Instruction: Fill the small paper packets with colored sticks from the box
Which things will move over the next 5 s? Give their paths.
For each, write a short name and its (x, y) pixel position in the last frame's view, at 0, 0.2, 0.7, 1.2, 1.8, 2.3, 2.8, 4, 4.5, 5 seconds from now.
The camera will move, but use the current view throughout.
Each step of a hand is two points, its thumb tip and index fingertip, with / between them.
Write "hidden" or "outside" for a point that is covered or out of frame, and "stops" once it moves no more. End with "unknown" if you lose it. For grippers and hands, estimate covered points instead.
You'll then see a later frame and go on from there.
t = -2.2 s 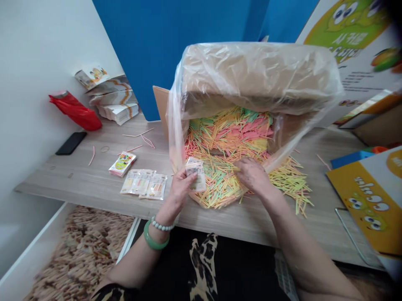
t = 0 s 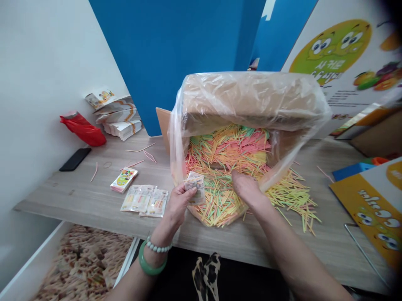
small printed packet: (195, 190) (195, 190) (199, 183) hidden hidden (206, 185) (204, 187) (209, 184) (210, 186) (213, 184)
bunch of green sticks: hidden (234, 170) (214, 178) (217, 175) (215, 180) (223, 181) (214, 181) (224, 170) (223, 169) (219, 174)
left hand: (200, 187)/(198, 186) (200, 188)/(199, 185) (212, 184)/(214, 187) (205, 187)/(209, 191) (214, 181)/(216, 184) (208, 177)/(208, 181) (204, 180)/(205, 180) (215, 184)/(205, 193) (219, 184)/(205, 193) (219, 185)/(209, 194)
right hand: (239, 180)/(234, 176) (237, 176)/(234, 178) (209, 179)/(212, 181) (213, 177)/(213, 176) (213, 180)/(211, 179) (222, 173)/(223, 174) (211, 183)/(209, 185) (228, 162)/(226, 163) (226, 163)/(224, 164) (219, 169)/(216, 171)

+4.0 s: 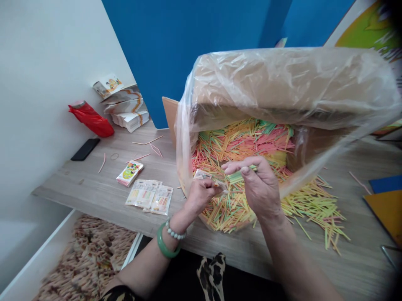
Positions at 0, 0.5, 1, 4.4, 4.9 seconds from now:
bunch of green sticks: (237, 176) (236, 174) (230, 180) hidden hidden
right hand: (244, 167)/(240, 167) (240, 167)/(238, 168) (231, 173)/(227, 175) unknown

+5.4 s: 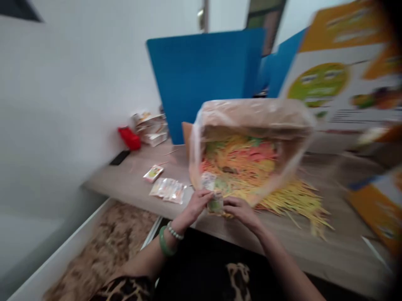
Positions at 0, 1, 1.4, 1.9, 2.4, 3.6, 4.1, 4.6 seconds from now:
small printed packet: (215, 204) (172, 187) stops
small printed packet: hidden (207, 179) (211, 177) (221, 178) (218, 178) (209, 179) stops
bunch of green sticks: (216, 206) (183, 193) (175, 190) stops
left hand: (214, 193)/(215, 199) (180, 181)/(180, 178) (208, 180)/(211, 173) (224, 179)/(223, 179) (223, 180)/(221, 177) (212, 179)/(212, 179) stops
right hand: (219, 207)/(218, 209) (211, 183)/(210, 185) (214, 177)/(218, 179) (230, 173)/(230, 175) (264, 177)/(261, 174) (251, 176)/(248, 178) (249, 176)/(247, 175) unknown

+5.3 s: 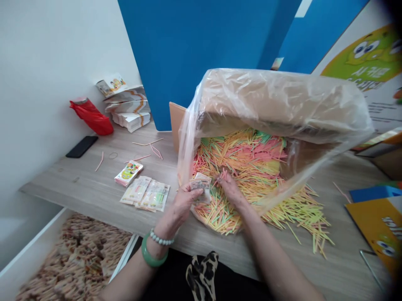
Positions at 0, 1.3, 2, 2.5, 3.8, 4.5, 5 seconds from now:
small printed packet: (201, 191) (206, 186) (213, 192) (216, 191) (218, 191) (216, 187) (194, 204)
bunch of orange sticks: (221, 176) (227, 182) (226, 180) (236, 177) (221, 184) (219, 185) (194, 204)
left hand: (207, 189)/(206, 186) (210, 181)/(209, 180) (218, 188)/(216, 193) (221, 190)/(210, 197) (220, 182)/(221, 191) (221, 190)/(221, 189) (196, 200)/(199, 200)
right hand: (216, 176)/(217, 180) (222, 185)/(221, 183) (223, 183)/(221, 183) (239, 167)/(240, 164) (220, 179)/(215, 175) (222, 189)/(222, 189) (195, 209)/(193, 203)

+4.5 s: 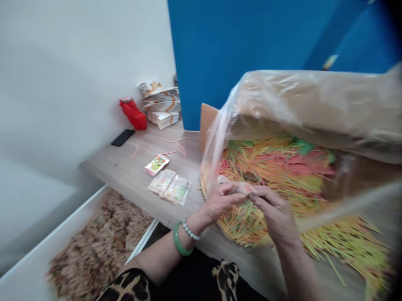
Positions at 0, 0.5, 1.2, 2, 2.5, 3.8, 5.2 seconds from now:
small printed packet: (242, 191) (217, 203) (200, 205) (176, 188) stops
small printed packet: hidden hidden hidden (229, 192) (243, 189) (232, 188) (235, 192)
bunch of orange sticks: (246, 190) (217, 204) (200, 208) (176, 190) stops
bunch of yellow sticks: hidden hidden hidden hidden hidden (251, 185) (246, 193)
left hand: (248, 195)/(247, 195) (220, 200)/(223, 200) (205, 198)/(207, 203) (215, 197)/(218, 195) (246, 193)/(241, 185) (236, 185)/(236, 181) (249, 196)/(250, 198)
right hand: (248, 195)/(247, 195) (216, 209)/(214, 203) (218, 210)/(216, 212) (235, 196)/(240, 199) (252, 194)/(243, 195) (250, 188)/(244, 183) (241, 192)/(241, 190)

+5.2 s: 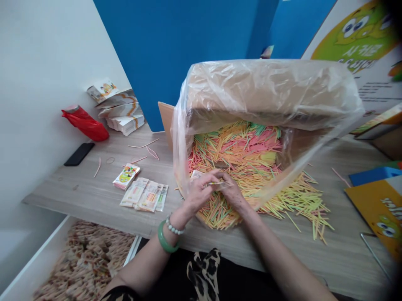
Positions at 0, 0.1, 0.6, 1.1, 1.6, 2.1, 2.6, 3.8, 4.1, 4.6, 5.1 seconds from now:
small printed packet: (206, 185) hidden hidden hidden (204, 187) (210, 193) (214, 195) (211, 189) (213, 192) stops
bunch of yellow sticks: (217, 183) (220, 186) (221, 192) (229, 191) (217, 184) (229, 175) (229, 171) (229, 171) (223, 176) (219, 181) (218, 184)
left hand: (218, 185)/(219, 187) (223, 188)/(224, 192) (213, 191)/(219, 194) (221, 190)/(229, 192) (208, 180)/(209, 180) (215, 185)/(213, 188) (217, 190)/(211, 195) (211, 187)/(206, 194) (217, 189)/(210, 197) stops
right hand: (213, 183)/(214, 181) (213, 184)/(212, 183) (211, 186)/(206, 183) (211, 180)/(209, 180) (212, 187)/(207, 186) (228, 171)/(229, 167) (229, 163)/(231, 159) (227, 168)/(226, 165) (225, 166)/(225, 168) (222, 173)/(223, 175) (219, 174)/(220, 176)

